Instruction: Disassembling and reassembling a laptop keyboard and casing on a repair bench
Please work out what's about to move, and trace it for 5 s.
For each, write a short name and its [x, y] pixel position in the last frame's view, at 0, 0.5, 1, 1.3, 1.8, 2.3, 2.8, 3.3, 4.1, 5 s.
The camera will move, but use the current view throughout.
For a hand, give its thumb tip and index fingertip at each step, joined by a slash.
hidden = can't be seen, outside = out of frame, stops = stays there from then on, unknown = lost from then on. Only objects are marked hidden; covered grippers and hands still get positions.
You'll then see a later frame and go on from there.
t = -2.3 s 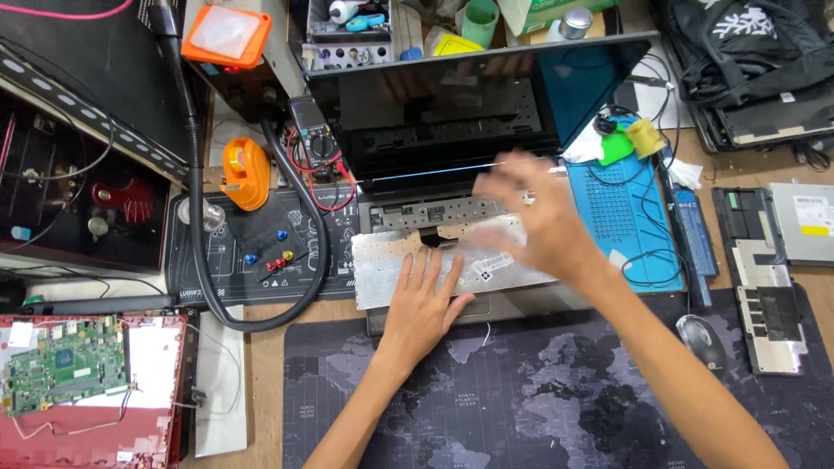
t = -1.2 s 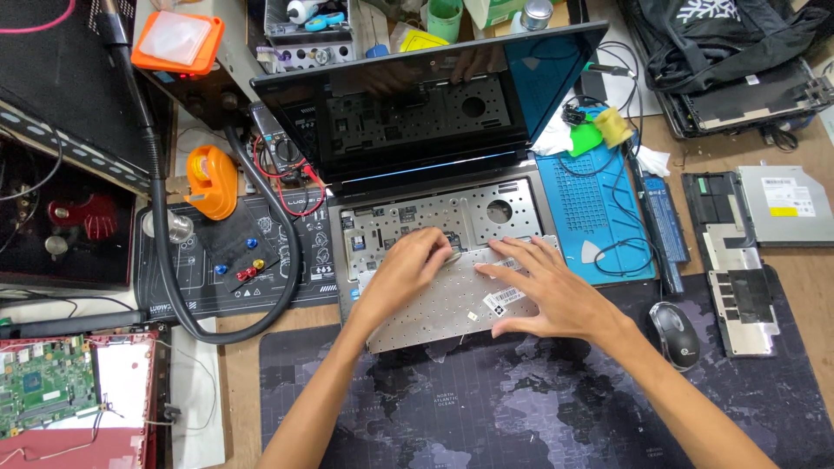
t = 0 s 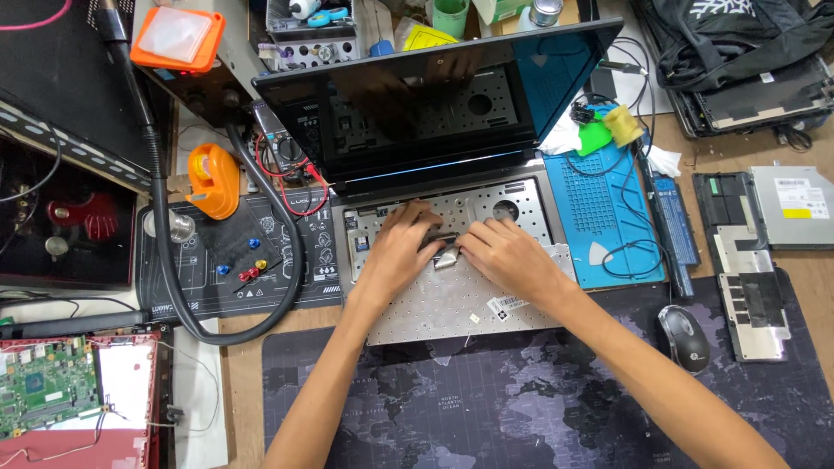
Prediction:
black laptop keyboard with silver backing: [469, 294] [459, 295] [448, 296] [450, 296] [452, 291] [456, 295] [455, 294] [455, 295] [457, 287] [442, 226]
left hand: [440, 242]/[442, 228] [418, 239]/[428, 232] [414, 245]/[429, 234] [413, 246]/[430, 236] [420, 256]/[439, 245] [418, 262]/[437, 254] [420, 265]/[443, 253] [420, 266]/[441, 253] [427, 288]/[435, 260] [347, 238]/[341, 201]
right hand: [463, 249]/[466, 248] [459, 250]/[466, 252] [455, 250]/[461, 253] [455, 248]/[459, 251] [458, 245]/[458, 243] [468, 252]/[462, 257] [479, 260]/[458, 255] [476, 254]/[456, 249] [532, 326]/[488, 283] [499, 189]/[505, 170]

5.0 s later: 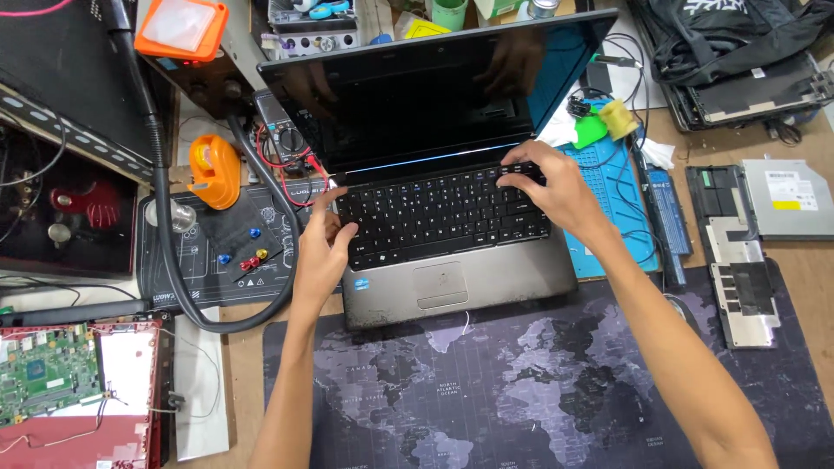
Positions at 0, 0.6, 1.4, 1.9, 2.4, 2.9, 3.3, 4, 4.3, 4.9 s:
left hand: [348, 227]/[342, 190] [356, 227]/[352, 192] [360, 229]/[341, 199] [352, 239]/[352, 223] [443, 211]/[435, 187] [468, 203]/[469, 181] [467, 203]/[468, 181] [465, 215]/[467, 190] [463, 217]/[466, 192] [424, 226]/[415, 196]
right hand: [498, 178]/[503, 160] [498, 185]/[506, 168] [493, 188]/[501, 173] [493, 187]/[501, 176] [508, 182]/[498, 173] [485, 224]/[503, 186] [483, 219]/[498, 185] [473, 215]/[480, 186] [471, 214]/[478, 187] [462, 211]/[468, 188]

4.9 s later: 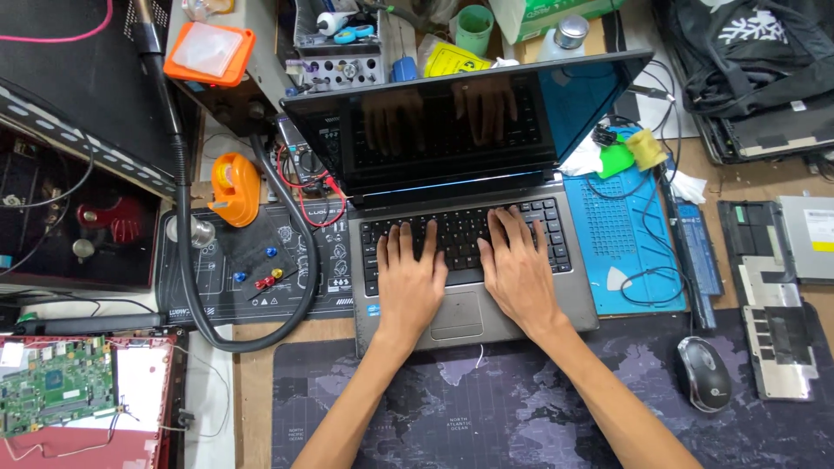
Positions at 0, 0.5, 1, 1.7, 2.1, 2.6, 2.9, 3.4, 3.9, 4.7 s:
left hand: [439, 253]/[432, 223] [433, 255]/[426, 224] [434, 261]/[430, 225] [424, 254]/[417, 222] [422, 253]/[411, 218] [421, 254]/[409, 219] [421, 255]/[408, 220] [420, 261]/[407, 225] stops
right hand: [479, 241]/[487, 216] [442, 249]/[445, 224] [449, 267]/[439, 229] [473, 233]/[495, 189] [476, 224]/[517, 187] [474, 237]/[512, 207] [475, 237]/[512, 211] [473, 236]/[511, 212] [578, 134]/[627, 84] [556, 66]/[581, 63]

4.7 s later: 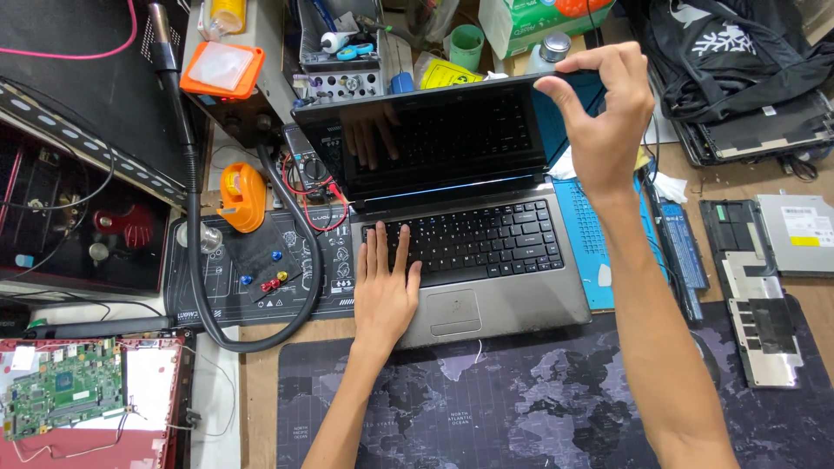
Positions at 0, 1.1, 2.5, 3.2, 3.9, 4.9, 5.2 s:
dark gray Acer laptop: [459, 236] [467, 251] [465, 260] [477, 235] [465, 189] [460, 264] [466, 266]
left hand: [417, 264]/[405, 227] [420, 324]/[414, 301] [413, 362]/[394, 313] [378, 294]/[346, 267] [343, 215]/[325, 191] [372, 206]/[349, 199] [393, 229]/[362, 203]
right hand: [539, 73]/[561, 70] [575, 246]/[589, 226] [548, 341]/[547, 307] [576, 273]/[623, 224] [576, 190]/[597, 174] [543, 216]/[557, 207] [545, 239]/[569, 210]

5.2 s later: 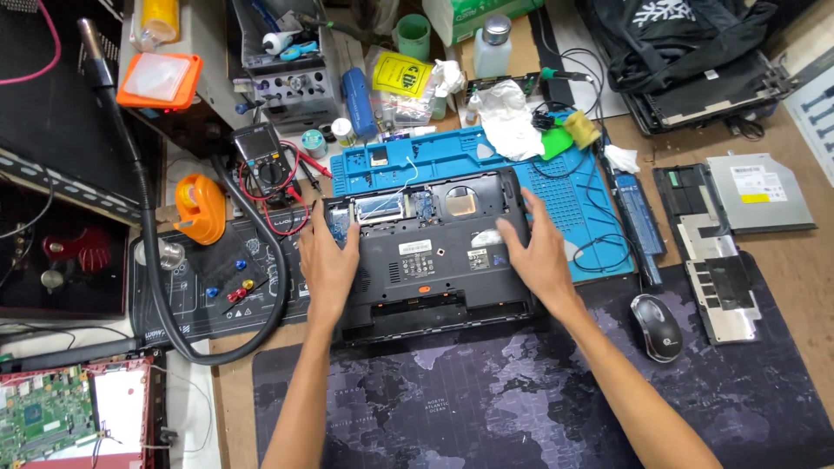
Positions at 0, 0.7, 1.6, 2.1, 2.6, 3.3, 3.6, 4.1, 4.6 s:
black wired mouse: [657, 327] [657, 323] [630, 325] stops
left hand: [352, 226]/[319, 203] [556, 334]/[552, 300] stops
right hand: [501, 221]/[523, 190] [634, 330]/[655, 300] [609, 333]/[617, 305] stops

